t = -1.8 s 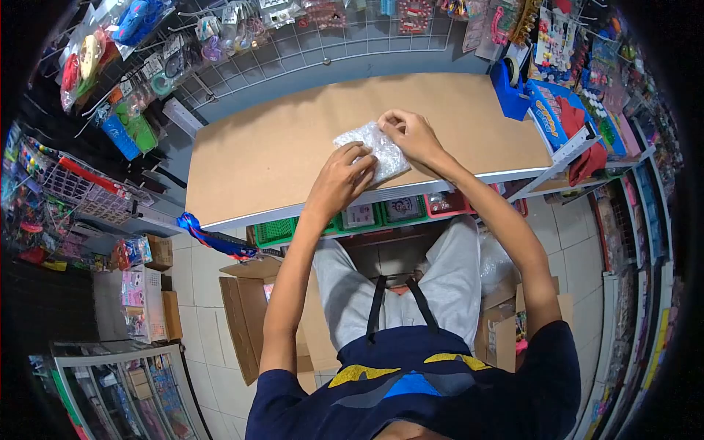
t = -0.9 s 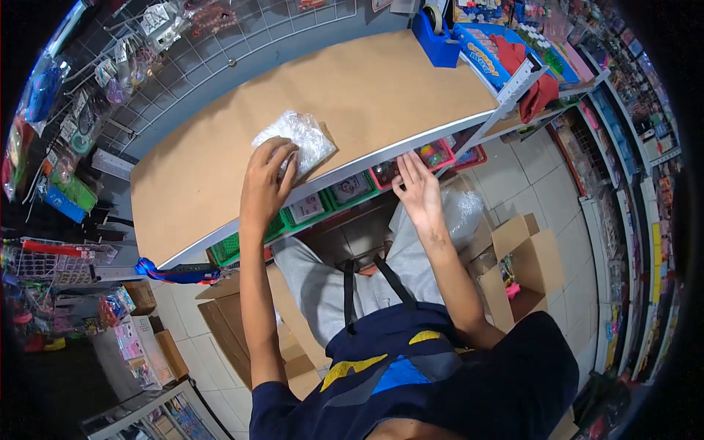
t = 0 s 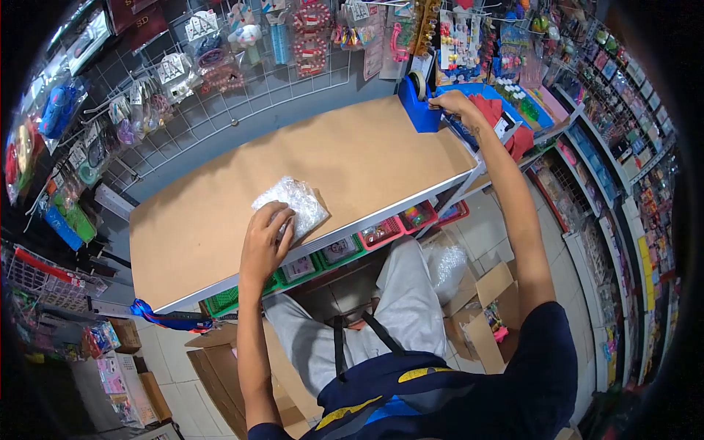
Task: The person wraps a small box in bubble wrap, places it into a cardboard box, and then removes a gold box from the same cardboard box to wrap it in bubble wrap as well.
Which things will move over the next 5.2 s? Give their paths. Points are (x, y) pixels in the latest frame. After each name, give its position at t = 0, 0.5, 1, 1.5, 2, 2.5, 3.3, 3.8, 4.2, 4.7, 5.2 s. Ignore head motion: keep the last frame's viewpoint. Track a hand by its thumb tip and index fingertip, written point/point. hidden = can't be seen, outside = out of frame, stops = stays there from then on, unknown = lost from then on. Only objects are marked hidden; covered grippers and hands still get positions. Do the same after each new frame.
right hand: (427, 100)/(431, 108) (429, 100)/(433, 106) (430, 112)/(435, 119) (432, 114)/(434, 116) (437, 121)/(438, 118) (319, 176)/(317, 170) (289, 186)/(288, 183) (301, 203)/(306, 163) (308, 199)/(310, 161) (304, 196)/(303, 164) (301, 198)/(305, 172)

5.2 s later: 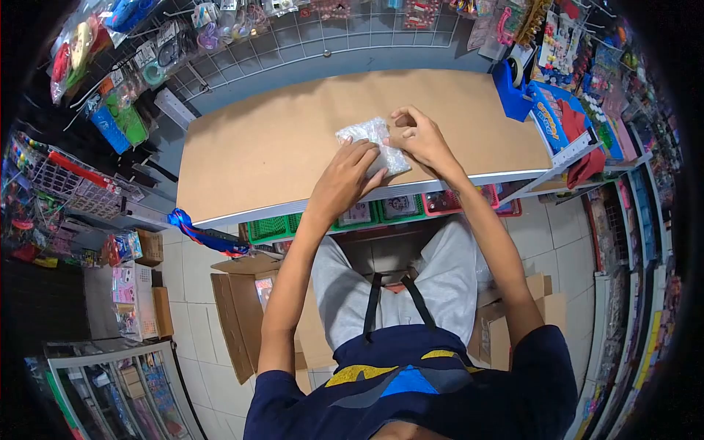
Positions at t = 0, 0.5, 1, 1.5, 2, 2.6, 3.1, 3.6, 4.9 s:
small bubble-wrapped packet: (374, 148) (374, 148) (374, 149) (373, 151) (360, 156) (318, 268) (261, 315) (265, 299) hidden
left hand: (382, 172)/(380, 152) (382, 172)/(383, 151) (381, 174)/(383, 152) (388, 184)/(382, 152) (360, 164)/(352, 145) (291, 274)/(299, 260) (250, 322)/(250, 317) (307, 328)/(289, 328) (295, 258)/(288, 257)
right hand: (387, 142)/(395, 118) (385, 136)/(381, 134) (380, 145)/(378, 142) (375, 138)/(373, 119) (402, 179)/(397, 136) (329, 270)/(331, 250) (368, 276)/(366, 267) (384, 267)/(382, 259) (513, 306)/(507, 309)

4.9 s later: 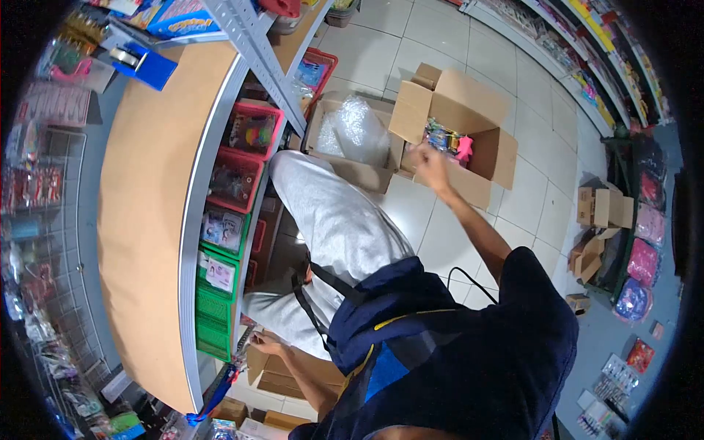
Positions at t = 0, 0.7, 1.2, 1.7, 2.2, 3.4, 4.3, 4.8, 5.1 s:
clear bubble wrap sheet: (361, 130) (351, 122) (346, 124) (342, 124) (344, 128) (232, 106) (126, 269) (132, 249) (133, 241)
clear bubble wrap sheet: hidden hidden hidden hidden hidden hidden (284, 203) (314, 170) (346, 135)
left hand: (254, 331)/(253, 333) (275, 342)/(274, 344) (263, 332)/(262, 333) (269, 335)/(267, 334) (267, 339)/(265, 338) (203, 185)/(198, 168) (137, 303)/(111, 304) (148, 290)/(133, 281) (147, 289)/(133, 280)
right hand: (410, 149)/(411, 154) (353, 126)/(370, 114) (347, 128)/(366, 109) (342, 121)/(368, 109) (345, 123)/(354, 117) (248, 141)/(240, 105) (252, 240)/(249, 224) (317, 168)/(314, 162) (368, 135)/(369, 134)

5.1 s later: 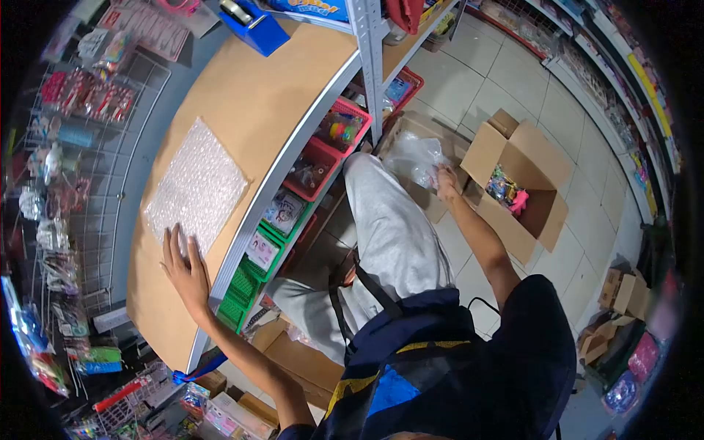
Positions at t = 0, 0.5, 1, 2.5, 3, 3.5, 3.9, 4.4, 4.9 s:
clear bubble wrap sheet: (195, 189) (190, 194) (184, 188) (186, 178) (186, 187) (188, 203) (185, 242) (186, 244) (180, 246)
small blue and orange printed box: hidden hidden hidden hidden (522, 196) (430, 127) (169, 220) (171, 226) (178, 234)
left hand: (190, 241)/(177, 227) (179, 223)/(156, 204) (194, 206)/(179, 182) (197, 206)/(180, 183) (193, 203)/(178, 182) (186, 246)/(163, 224) (197, 280)/(172, 261) stops
right hand: (437, 164)/(438, 163) (446, 171)/(446, 169) (490, 211)/(491, 208) (498, 190)/(500, 193) (527, 193)/(522, 191) (445, 135)/(432, 113) (162, 212)/(160, 188) (170, 221)/(162, 203) (203, 248)/(174, 218)

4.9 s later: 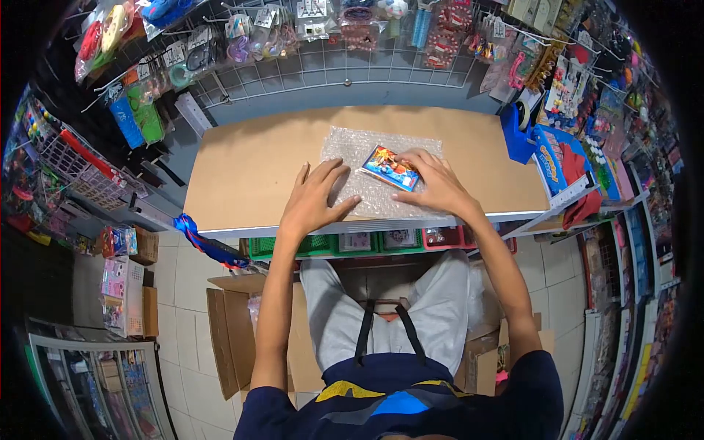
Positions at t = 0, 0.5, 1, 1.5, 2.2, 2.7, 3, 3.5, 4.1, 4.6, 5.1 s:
clear bubble wrap sheet: (380, 174) (380, 176) (379, 174) (381, 176) (381, 172) (380, 172) (381, 173) (397, 179) stops
small blue and orange printed box: (392, 168) (394, 150) (398, 158) (378, 179) (373, 171) (373, 168) (374, 168) (379, 168) (378, 167) (385, 167) (384, 173)
left hand: (357, 201)/(346, 167) (356, 201)/(344, 168) (355, 201)/(345, 168) (349, 202)/(344, 167) (338, 187)/(329, 161) (331, 179)/(309, 159) (328, 179)/(311, 154) (365, 156)/(351, 145) (342, 158)/(336, 155) (382, 171)/(384, 157) (384, 180)/(380, 160)
right hand: (398, 197)/(401, 159) (426, 170)/(405, 163) (399, 182)/(413, 139) (400, 205)/(380, 161) (391, 197)/(376, 153) (386, 197)/(381, 142) (384, 193)/(383, 141) (387, 196)/(384, 145) (394, 192)/(387, 146) (391, 192)/(385, 142) (389, 154)/(393, 154)

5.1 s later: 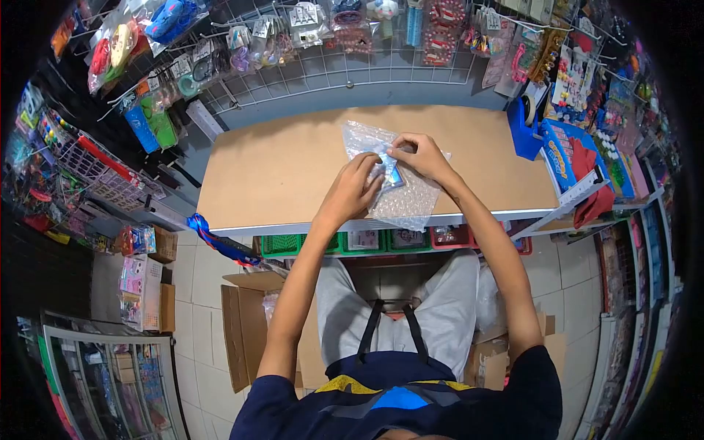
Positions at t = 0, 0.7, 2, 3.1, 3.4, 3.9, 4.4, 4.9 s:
clear bubble wrap sheet: (394, 178) (389, 177) (380, 176) (369, 183) (371, 174) (384, 169) (387, 163) (403, 147)
small blue and orange printed box: (384, 173) (382, 172) (380, 174) (369, 176) (371, 164) (385, 157) (387, 152) (405, 143)
left hand: (383, 179)/(379, 160) (383, 177)/(377, 152) (379, 178)/(378, 159) (351, 171)/(345, 173) (350, 168)/(348, 166) (351, 171)/(351, 158) (369, 185)/(356, 169) (375, 164)/(367, 148)
right hand: (388, 153)/(394, 153) (391, 148)/(395, 145) (379, 158)/(389, 137) (374, 179)/(380, 159) (376, 175)/(400, 149) (375, 172)/(377, 160) (373, 170)/(379, 157) (386, 163)/(395, 144)

